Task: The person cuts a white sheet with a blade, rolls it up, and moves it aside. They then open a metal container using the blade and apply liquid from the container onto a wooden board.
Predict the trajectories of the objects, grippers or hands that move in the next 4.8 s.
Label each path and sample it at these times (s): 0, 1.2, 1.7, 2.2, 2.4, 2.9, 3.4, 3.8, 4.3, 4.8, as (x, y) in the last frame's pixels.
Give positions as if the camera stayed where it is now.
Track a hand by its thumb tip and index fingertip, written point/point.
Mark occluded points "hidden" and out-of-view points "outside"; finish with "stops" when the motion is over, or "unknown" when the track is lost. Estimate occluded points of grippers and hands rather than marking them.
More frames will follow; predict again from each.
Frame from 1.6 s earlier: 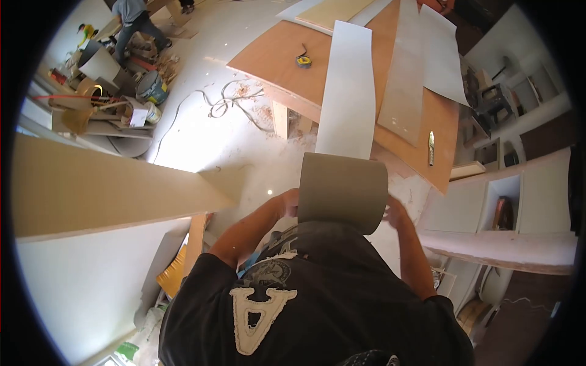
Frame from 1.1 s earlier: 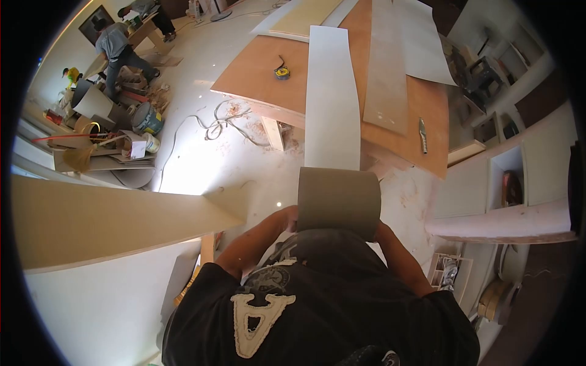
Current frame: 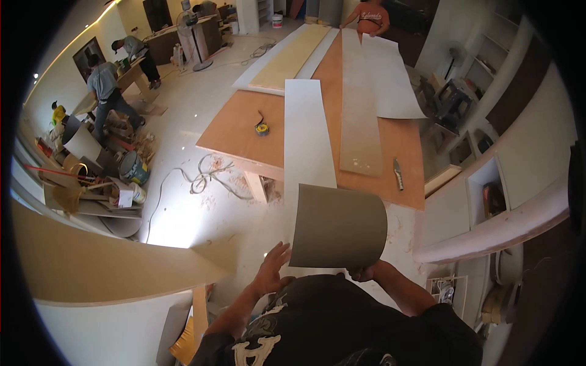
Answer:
white laminate sheet with gray-brown back: (331, 210) (310, 223) (323, 226) (323, 241) (322, 248) (305, 264) (311, 269) (318, 264) (301, 264) (307, 262)
left hand: (291, 279)/(293, 250) (282, 237)/(286, 233) (283, 255)/(284, 240) (300, 268)/(302, 264) (300, 262)/(303, 260) (274, 252)/(282, 254) (277, 258)/(288, 262) (289, 275)/(290, 282) (270, 255)/(276, 258) (273, 256)/(284, 260)
right hand: (349, 247)/(353, 256) (342, 258)/(339, 251) (356, 240)/(350, 237) (355, 225)/(348, 228) (350, 218)/(343, 222) (340, 258)/(328, 262) (341, 258)/(334, 264) (346, 244)/(339, 248) (335, 264)/(325, 271) (335, 257)/(329, 263)

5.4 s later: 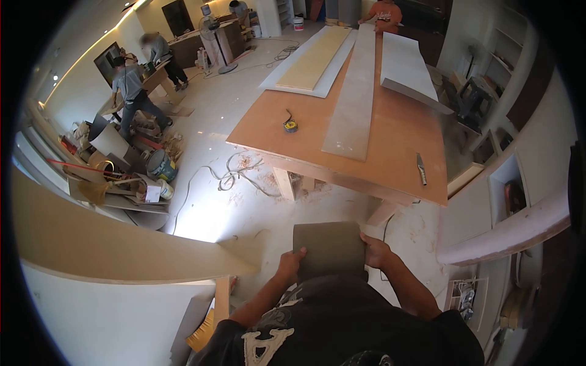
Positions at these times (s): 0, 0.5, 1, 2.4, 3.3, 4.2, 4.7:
white laminate sheet with gray-brown back: (330, 249) (323, 250) (333, 252) (333, 248) (286, 238) (204, 188) (183, 143)
left hand: (304, 248)/(308, 252) (298, 239)/(302, 243) (303, 255)/(313, 256) (313, 269)/(314, 265) (259, 234)/(265, 238) (176, 179)/(181, 181) (160, 135)/(163, 136)
right hand: (362, 232)/(350, 237) (350, 251)/(345, 255) (358, 237)/(352, 243) (360, 240)/(352, 243) (297, 219)/(306, 226) (202, 161)/(210, 163) (186, 125)/(189, 129)

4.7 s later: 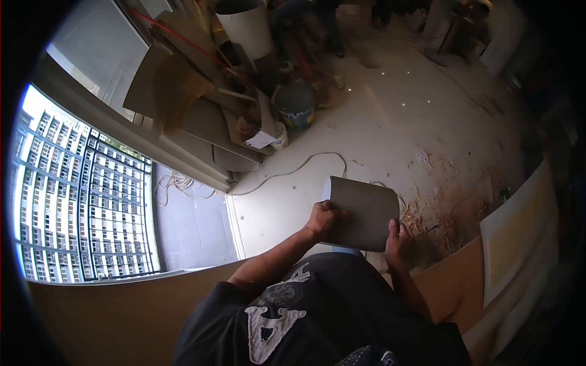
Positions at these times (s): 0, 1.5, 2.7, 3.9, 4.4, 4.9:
white laminate sheet with gray-brown back: (360, 214) outside (235, 2) (243, 9) (243, 9) hidden
left hand: (346, 212)/(348, 209) outside outside (292, 65)/(290, 73) (302, 111)/(302, 120) (336, 184)/(342, 190)
right hand: (392, 220)/(389, 226) outside (256, 5)/outside (343, 69)/(347, 71) (311, 70)/(315, 67) (273, 137)/(271, 136)

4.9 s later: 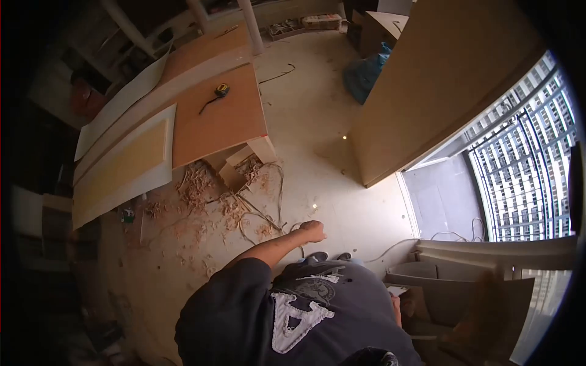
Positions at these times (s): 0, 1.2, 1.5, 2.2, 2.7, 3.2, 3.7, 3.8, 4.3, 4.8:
left hand: (324, 238)/(317, 234) (310, 97)/(314, 105) (301, 64)/(300, 69) (271, 31)/(270, 36) (234, 26)/(230, 31) (232, 25)/(232, 28) (237, 33)/(236, 35) (239, 31)/(236, 34) (236, 17)/(228, 26) (227, 51)/(221, 58)
right hand: (385, 289)/(386, 291) (367, 131)/(371, 132) (371, 109)/(374, 111) (343, 56)/(344, 58) (325, 47)/(326, 48) (308, 33)/(310, 34) (276, 23)/(278, 24) (267, 23)/(269, 24) (226, 15)/(230, 19) (233, 32)/(235, 32)

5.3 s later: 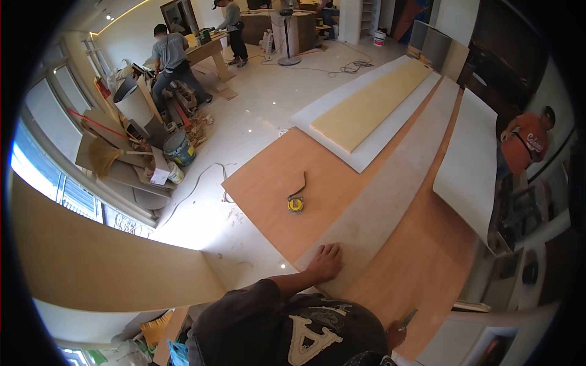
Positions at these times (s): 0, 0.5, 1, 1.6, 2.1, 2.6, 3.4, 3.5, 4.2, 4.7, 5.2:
metal knife blade: (406, 322) (404, 322) (404, 322) (358, 308) (250, 240) (218, 220) (228, 150) (231, 147) (244, 148) (274, 97) (302, 84)
left hand: (342, 265)/(340, 250) (344, 265)/(342, 249) (343, 265)/(342, 250) (227, 316)/(224, 315) (199, 277)/(198, 277) (172, 263)/(172, 268) (166, 220)/(165, 224) (167, 208)/(165, 212) (216, 101)/(217, 100) (216, 106)/(213, 108) (268, 79)/(265, 79)
right hand: (401, 322)/(399, 328) (399, 322)/(398, 329) (399, 323)/(399, 328) (346, 315)/(348, 317) (237, 246)/(240, 251) (210, 225)/(213, 224) (219, 150)/(223, 151) (223, 144)/(225, 146) (235, 146)/(240, 150) (270, 94)/(270, 96) (294, 79)/(297, 84)

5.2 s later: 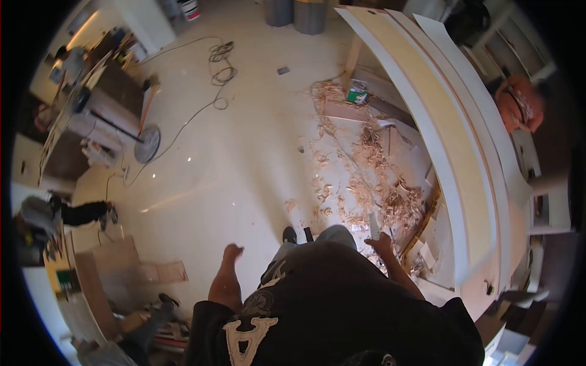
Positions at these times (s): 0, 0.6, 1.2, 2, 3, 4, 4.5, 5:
metal knife blade: (375, 230) (417, 109) (425, 69) (394, 39) (392, 36) (391, 36) (391, 34) (395, 34)
green rectangular metal can: (357, 92) (357, 92) (357, 92) hidden hidden hidden hidden (296, 16)
left hand: (244, 247)/(237, 251) (269, 173)/(260, 177) (296, 93)/(291, 96) (340, 65)/(339, 67) (359, 91)/(358, 90) (354, 91)/(353, 91) (326, 80)/(326, 79) (300, 15)/(295, 14)
right hand: (366, 241)/(374, 239) (411, 109)/(413, 114) (422, 68)/(424, 73) (394, 38)/(393, 35) stops

